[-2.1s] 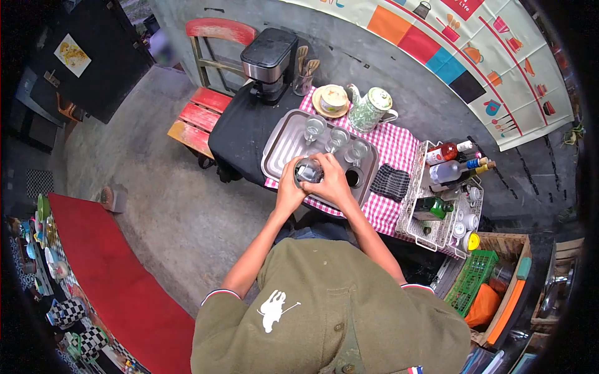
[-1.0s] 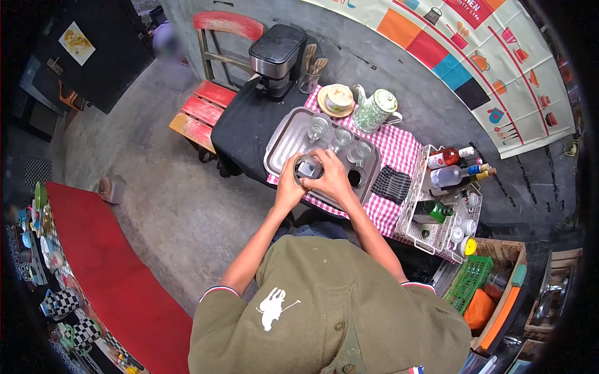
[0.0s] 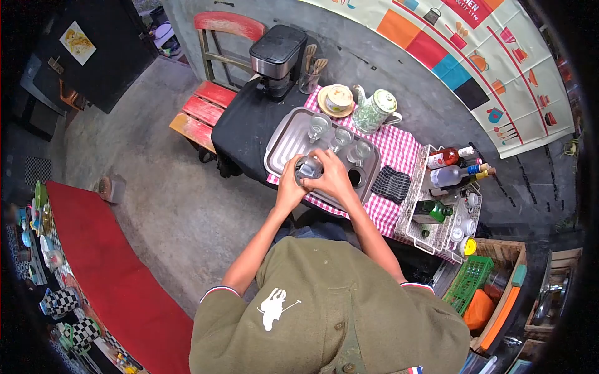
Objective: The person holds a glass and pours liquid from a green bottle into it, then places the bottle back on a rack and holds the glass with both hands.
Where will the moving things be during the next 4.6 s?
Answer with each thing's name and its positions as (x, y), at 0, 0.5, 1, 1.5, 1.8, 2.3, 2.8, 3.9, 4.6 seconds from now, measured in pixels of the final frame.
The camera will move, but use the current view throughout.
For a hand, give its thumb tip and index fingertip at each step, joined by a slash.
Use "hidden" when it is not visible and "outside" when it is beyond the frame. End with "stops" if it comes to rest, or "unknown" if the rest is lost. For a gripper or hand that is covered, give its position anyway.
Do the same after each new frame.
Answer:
small clear glass tumbler: (311, 166) (311, 166) (312, 165) (311, 163) (309, 162) (307, 160) (305, 158) stops
right hand: (305, 181)/(313, 158) (306, 181)/(314, 157) (307, 180)/(314, 156) (307, 178)/(313, 154) (307, 178)/(311, 153) (305, 176)/(310, 151) (305, 175)/(310, 147) (309, 169)/(308, 142) (308, 166)/(305, 140)

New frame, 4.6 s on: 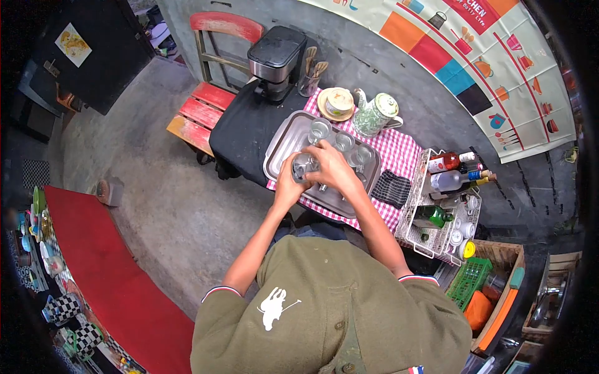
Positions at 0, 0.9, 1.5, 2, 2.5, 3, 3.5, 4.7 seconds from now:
small clear glass tumbler: (306, 163) (307, 160) (319, 155) (328, 156) (340, 154) (352, 160) (349, 174) (344, 177)
small glass mug: (301, 171) (302, 173) (304, 171) (307, 168) (310, 159) stops
left hand: (313, 184)/(297, 153) (311, 184)/(297, 156) (315, 184)/(298, 154) (319, 182)/(304, 151) (320, 173)/(304, 145) (312, 175)/(299, 149) stops
right hand: (309, 176)/(306, 149) (302, 165)/(313, 149) (313, 157)/(320, 147) (329, 155)/(330, 147) (333, 167)/(338, 142) (343, 169)/(355, 150) (341, 182)/(353, 164) (336, 185)/(348, 167)

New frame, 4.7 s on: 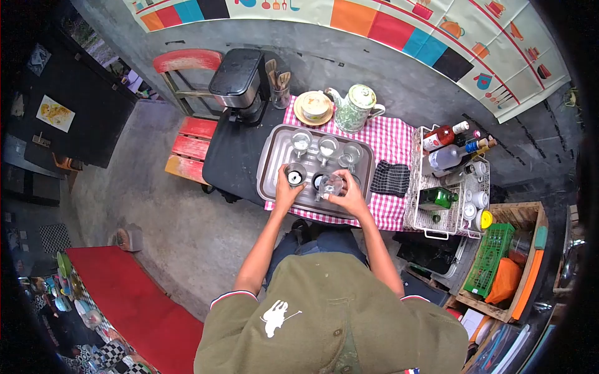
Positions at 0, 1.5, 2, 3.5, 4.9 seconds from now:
small clear glass tumbler: (330, 186) (387, 203) (417, 194) (418, 192) (427, 200)
green glass bottle: (436, 198) (436, 198) (436, 198) (435, 198) (460, 204)
left hand: (305, 185)/(285, 163) (385, 215)/(381, 189) (422, 204)/(415, 184) (423, 200)/(417, 183) (430, 210)/(426, 189)
right hand: (324, 196)/(334, 175) (384, 217)/(391, 189) (448, 205)/(453, 193) (428, 209)/(438, 191) (458, 212)/(469, 192)

